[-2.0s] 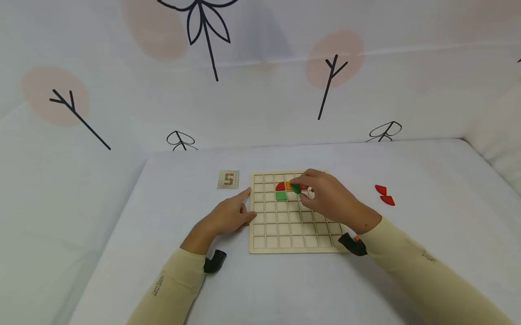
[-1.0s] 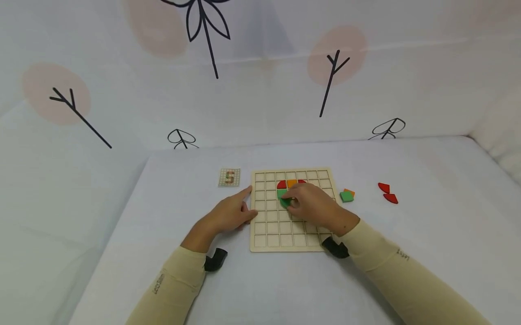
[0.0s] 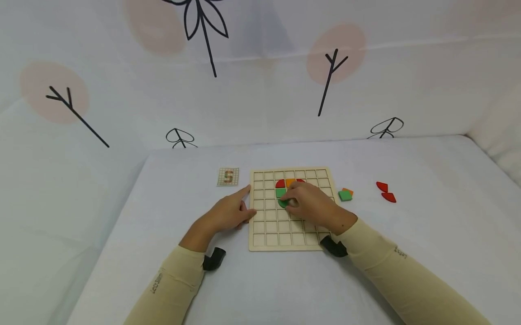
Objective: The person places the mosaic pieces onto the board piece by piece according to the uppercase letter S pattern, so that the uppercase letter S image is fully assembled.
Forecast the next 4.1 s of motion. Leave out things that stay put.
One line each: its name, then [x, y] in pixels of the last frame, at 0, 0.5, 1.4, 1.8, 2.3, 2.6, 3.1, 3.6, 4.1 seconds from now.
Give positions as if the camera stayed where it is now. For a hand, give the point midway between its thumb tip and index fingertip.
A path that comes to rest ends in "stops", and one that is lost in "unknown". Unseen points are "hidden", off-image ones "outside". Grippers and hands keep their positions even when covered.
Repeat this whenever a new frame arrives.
right hand: [291, 207] [291, 207] [290, 207] [290, 205] [299, 200] [334, 193] [355, 195] [355, 198] [360, 194]

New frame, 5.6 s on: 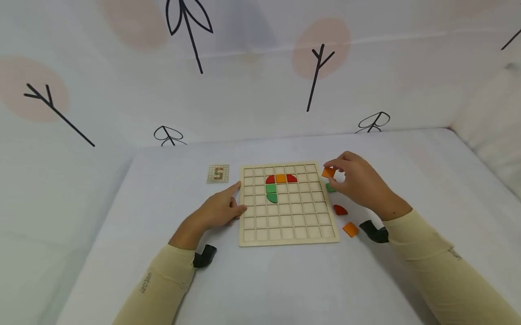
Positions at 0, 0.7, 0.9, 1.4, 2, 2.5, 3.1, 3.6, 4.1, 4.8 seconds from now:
orange square tile: [329, 172] [287, 175] [284, 180] [284, 193] [284, 197] stops
right hand: [336, 175] [293, 177] [292, 184] [289, 196] [291, 198] [290, 199] [290, 200] [293, 195] [336, 189] [345, 210]

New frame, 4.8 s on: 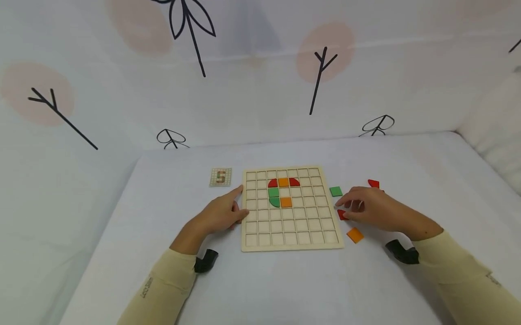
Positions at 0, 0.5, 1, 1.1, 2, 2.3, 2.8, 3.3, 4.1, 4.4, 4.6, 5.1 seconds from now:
red quarter-circle tile: [343, 215] [343, 214] [343, 215] [343, 214] [342, 209] [333, 203] [306, 187] [299, 194] [297, 201] stops
right hand: [348, 214] [348, 217] [348, 218] [348, 218] [347, 213] [338, 207] [311, 191] [302, 198] [302, 205] stops

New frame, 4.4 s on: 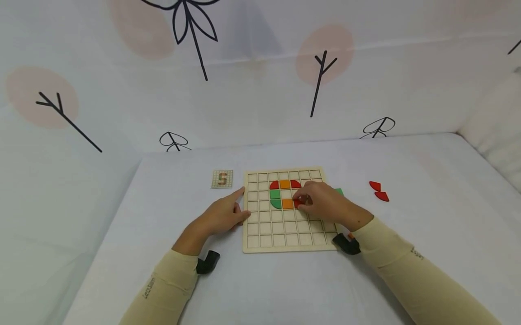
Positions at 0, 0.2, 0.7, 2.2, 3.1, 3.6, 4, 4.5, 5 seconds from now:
green square tile: [339, 191] [339, 191] [339, 191] [339, 191] [338, 192] [338, 194] [338, 193] [336, 191] [327, 187]
right hand: [303, 205] [303, 206] [303, 206] [343, 186] [343, 196] [343, 197] [343, 196] [343, 195] [333, 191]

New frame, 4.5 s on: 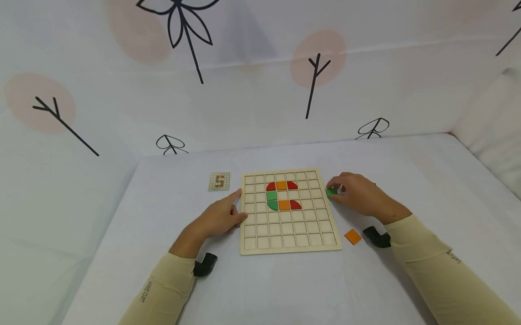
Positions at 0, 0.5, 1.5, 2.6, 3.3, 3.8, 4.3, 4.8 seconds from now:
green square tile: [331, 191] [322, 188] [299, 204] [301, 215] stops
right hand: [338, 195] [328, 191] [305, 207] [306, 220] stops

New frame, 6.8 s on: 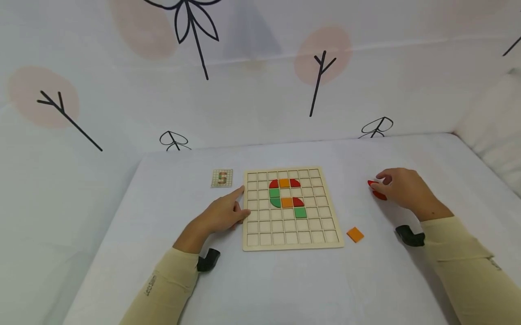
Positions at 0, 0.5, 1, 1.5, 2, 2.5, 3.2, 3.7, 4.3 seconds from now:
red quarter-circle tile: [372, 183] [372, 183] [371, 184] [369, 177] [355, 173] [329, 171] [304, 201] [303, 216] [303, 221]
right hand: [384, 184] [383, 188] [383, 189] [379, 182] [364, 174] [338, 171] [312, 202] [311, 216] [311, 222]

